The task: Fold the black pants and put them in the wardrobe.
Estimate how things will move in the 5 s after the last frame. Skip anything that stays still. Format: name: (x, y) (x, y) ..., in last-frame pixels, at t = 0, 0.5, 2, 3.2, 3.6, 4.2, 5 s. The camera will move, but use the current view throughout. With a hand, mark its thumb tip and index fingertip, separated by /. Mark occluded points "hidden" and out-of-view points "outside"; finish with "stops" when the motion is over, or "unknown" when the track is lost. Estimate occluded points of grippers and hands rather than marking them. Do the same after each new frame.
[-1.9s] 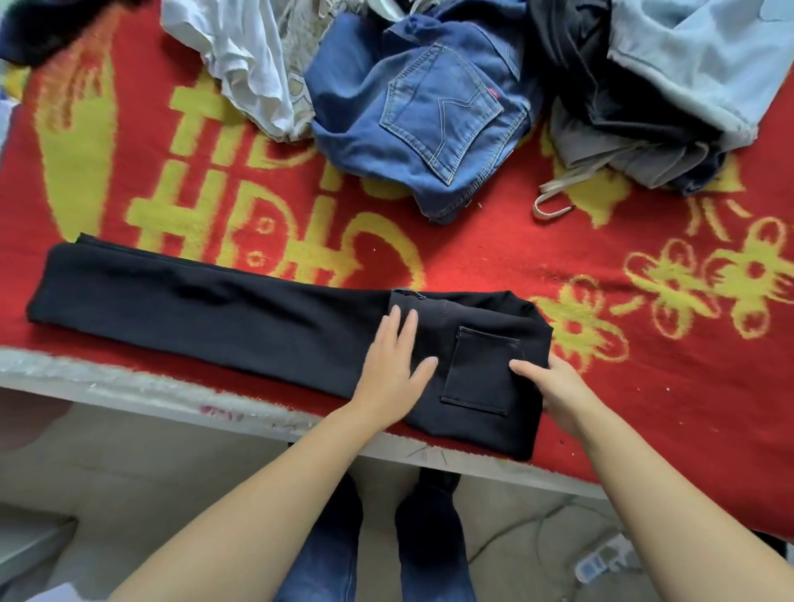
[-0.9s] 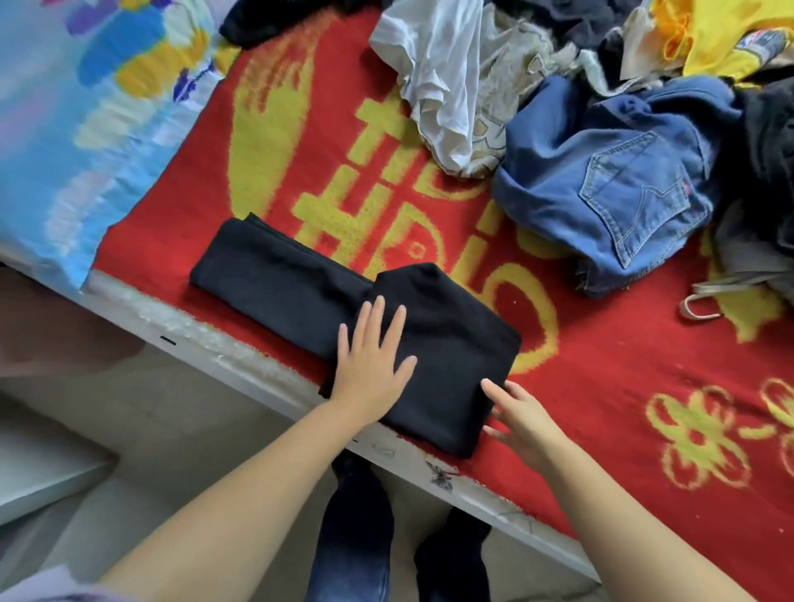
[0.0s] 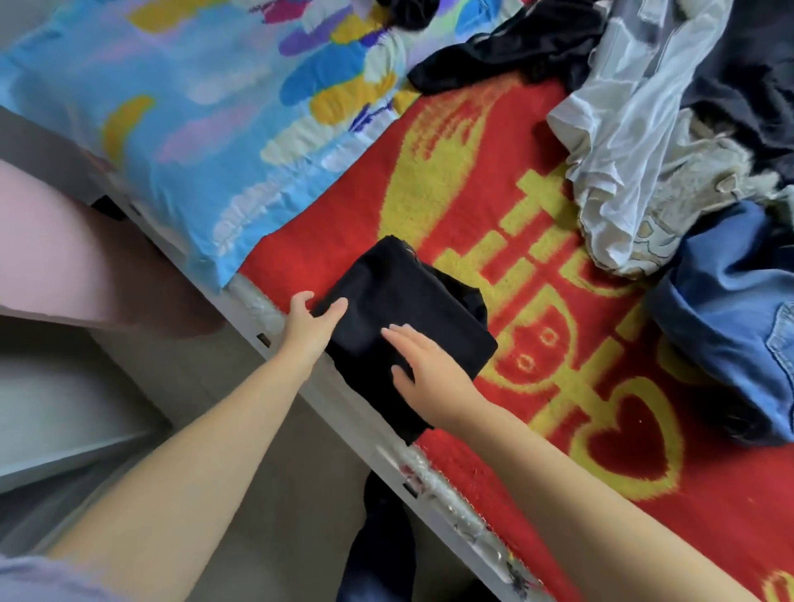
black pants: (399, 320) (409, 344) (346, 298) outside outside outside (31, 313)
left hand: (341, 298)/(317, 294) (345, 308)/(323, 303) (259, 459)/(216, 357) unknown
right hand: (395, 365)/(382, 323) (430, 275)/(442, 284) (327, 400)/(245, 339) unknown

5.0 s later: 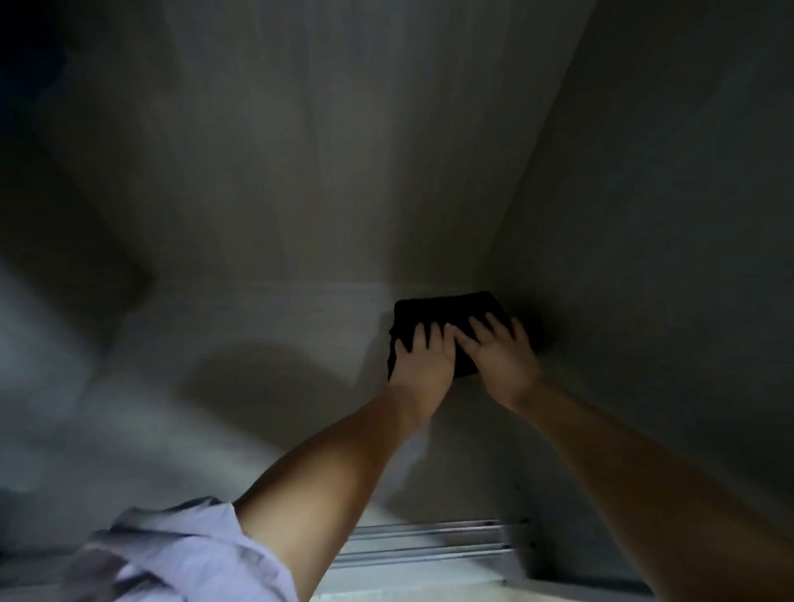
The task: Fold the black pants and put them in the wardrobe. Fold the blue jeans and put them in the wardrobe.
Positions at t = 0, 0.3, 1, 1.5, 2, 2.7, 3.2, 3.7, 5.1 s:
black pants: (452, 325) (460, 388) (454, 421) (454, 421) (454, 421) hidden hidden hidden hidden
left hand: (437, 358)/(439, 321) (446, 453)/(453, 414) (418, 290)/(407, 299) unknown
right hand: (482, 358)/(453, 319) (493, 456)/(462, 413) (480, 311)/(497, 325) unknown

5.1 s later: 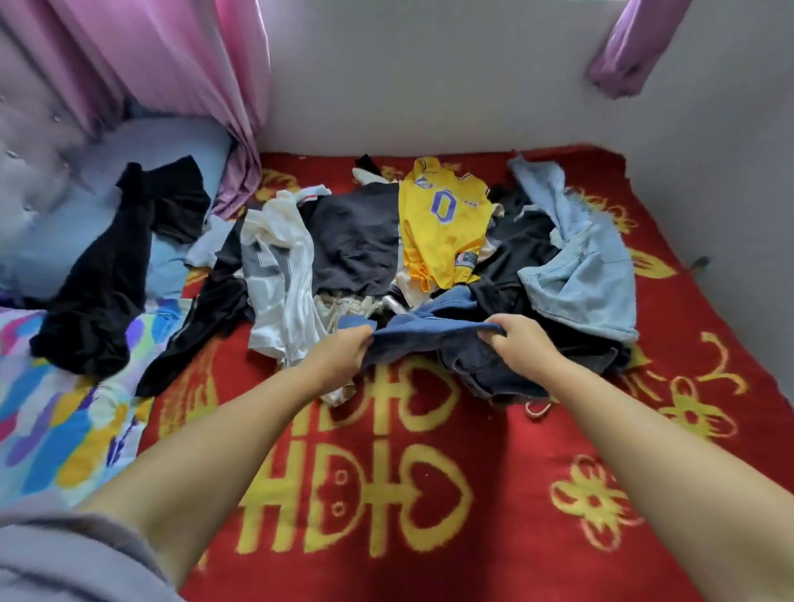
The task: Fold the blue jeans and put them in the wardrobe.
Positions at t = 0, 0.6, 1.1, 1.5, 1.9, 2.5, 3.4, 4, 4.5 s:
blue jeans: (434, 335) (399, 456) (409, 601) (470, 505) (448, 471) (467, 473) (536, 465) (523, 466) (490, 497)
left hand: (366, 338)/(360, 346) (279, 405)/(257, 445) outside/(233, 600) (431, 478)/(409, 474) (445, 475)/(445, 436) (469, 491)/(451, 459) (507, 502)/(505, 495) (507, 484)/(516, 494) (485, 533)/(484, 520)
right hand: (482, 330)/(482, 342) (406, 405)/(421, 419) (454, 579)/(486, 579) (531, 462)/(562, 462) (541, 469)/(551, 446) (571, 504)/(570, 495) (535, 542)/(553, 521) (600, 553)/(578, 545) (486, 491)/(497, 499)

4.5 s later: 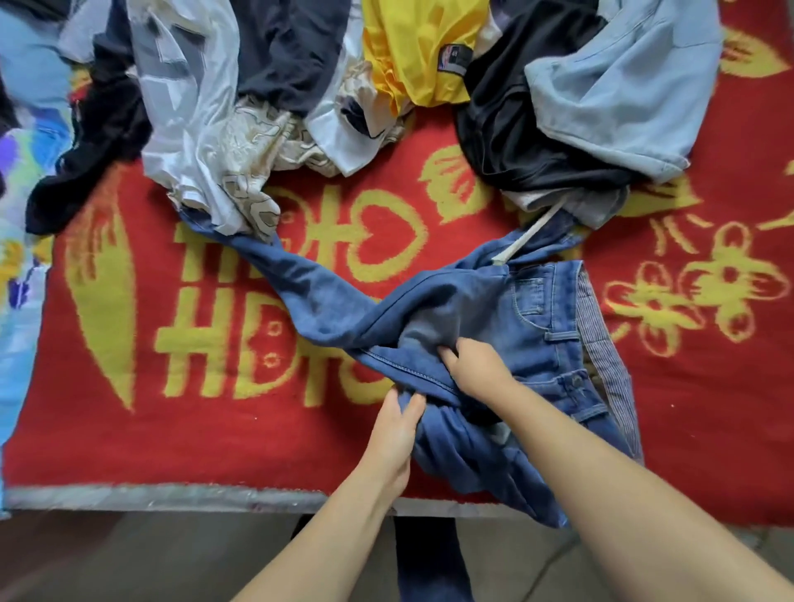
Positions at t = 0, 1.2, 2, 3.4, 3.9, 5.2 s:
blue jeans: (440, 354) (372, 379) (368, 419) (582, 376) (544, 342) (425, 316)
left hand: (422, 393)/(425, 379) (234, 379)/(234, 386) (95, 397)/(78, 382) (673, 232)/(666, 228) (522, 248)/(529, 243) (291, 265)/(290, 252)
right hand: (436, 348)/(452, 356) (237, 496)/(230, 501) (358, 402)/(347, 399) (693, 444)/(695, 439) (699, 385)/(716, 353) (363, 276)/(377, 285)

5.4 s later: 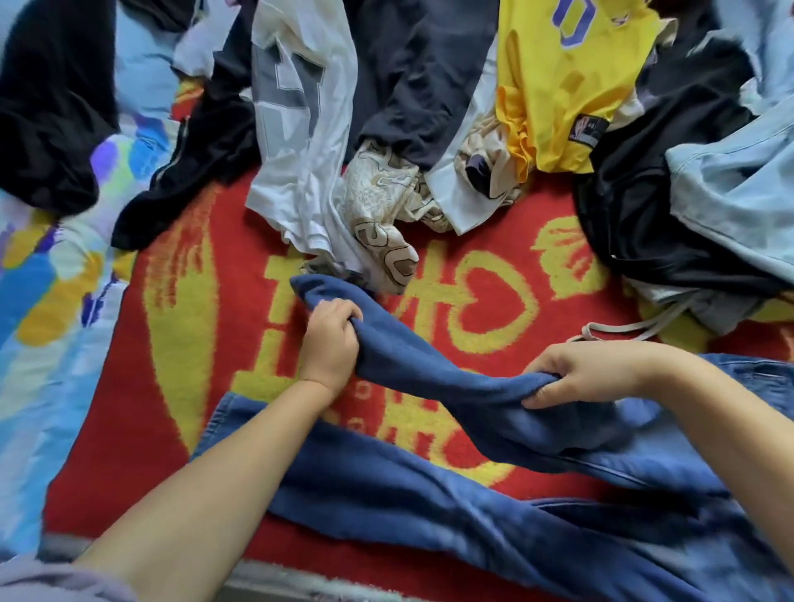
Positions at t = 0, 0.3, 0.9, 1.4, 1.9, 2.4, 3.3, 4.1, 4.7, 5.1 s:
blue jeans: (571, 447) (562, 445) (555, 434) (508, 447) (525, 427) (527, 455) (526, 465) (490, 445) (478, 491) (489, 506)
left hand: (347, 324)/(357, 327) (360, 354)/(348, 337) (320, 410)/(307, 362) (205, 310)/(210, 317) (308, 427)/(324, 408) (248, 427)/(276, 411) (246, 427)/(256, 412) (294, 304)/(305, 290) (212, 417)/(245, 394) (229, 510)/(261, 473)
right hand: (518, 403)/(519, 413) (505, 348)/(512, 371) (512, 389)/(516, 396) (461, 339)/(472, 341) (432, 456)/(431, 443) (411, 534)/(411, 513) (478, 462)/(477, 448) (473, 332)/(476, 316) (492, 449)/(453, 421) (460, 567)/(419, 533)

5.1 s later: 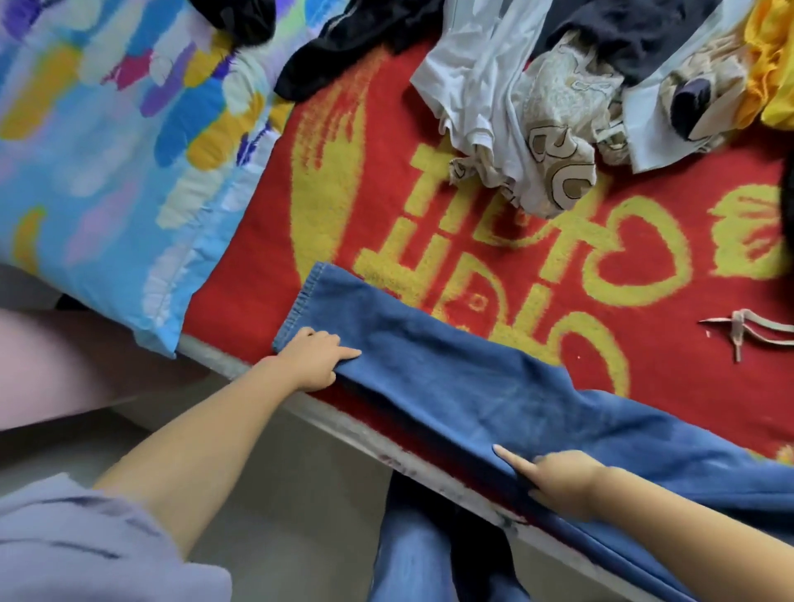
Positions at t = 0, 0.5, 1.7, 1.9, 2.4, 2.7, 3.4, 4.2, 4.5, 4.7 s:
blue jeans: (577, 441) (595, 451) (633, 475) (632, 484) (622, 490) (646, 489) (624, 468) (586, 439) (573, 425) (574, 427)
left hand: (330, 367)/(358, 347) (340, 272)/(321, 275) (729, 522)/(761, 509) (680, 582)/(738, 576) (710, 568)/(721, 516) (723, 495)/(698, 443) (514, 488)/(536, 482) (328, 333)/(298, 303) (317, 290)/(308, 290) (318, 283)/(313, 286)
right hand: (527, 481)/(491, 442) (491, 476)/(474, 413) outside outside outside outside (649, 540)/(624, 503) (470, 439)/(463, 409) (467, 447)/(454, 428) (464, 455)/(442, 419)

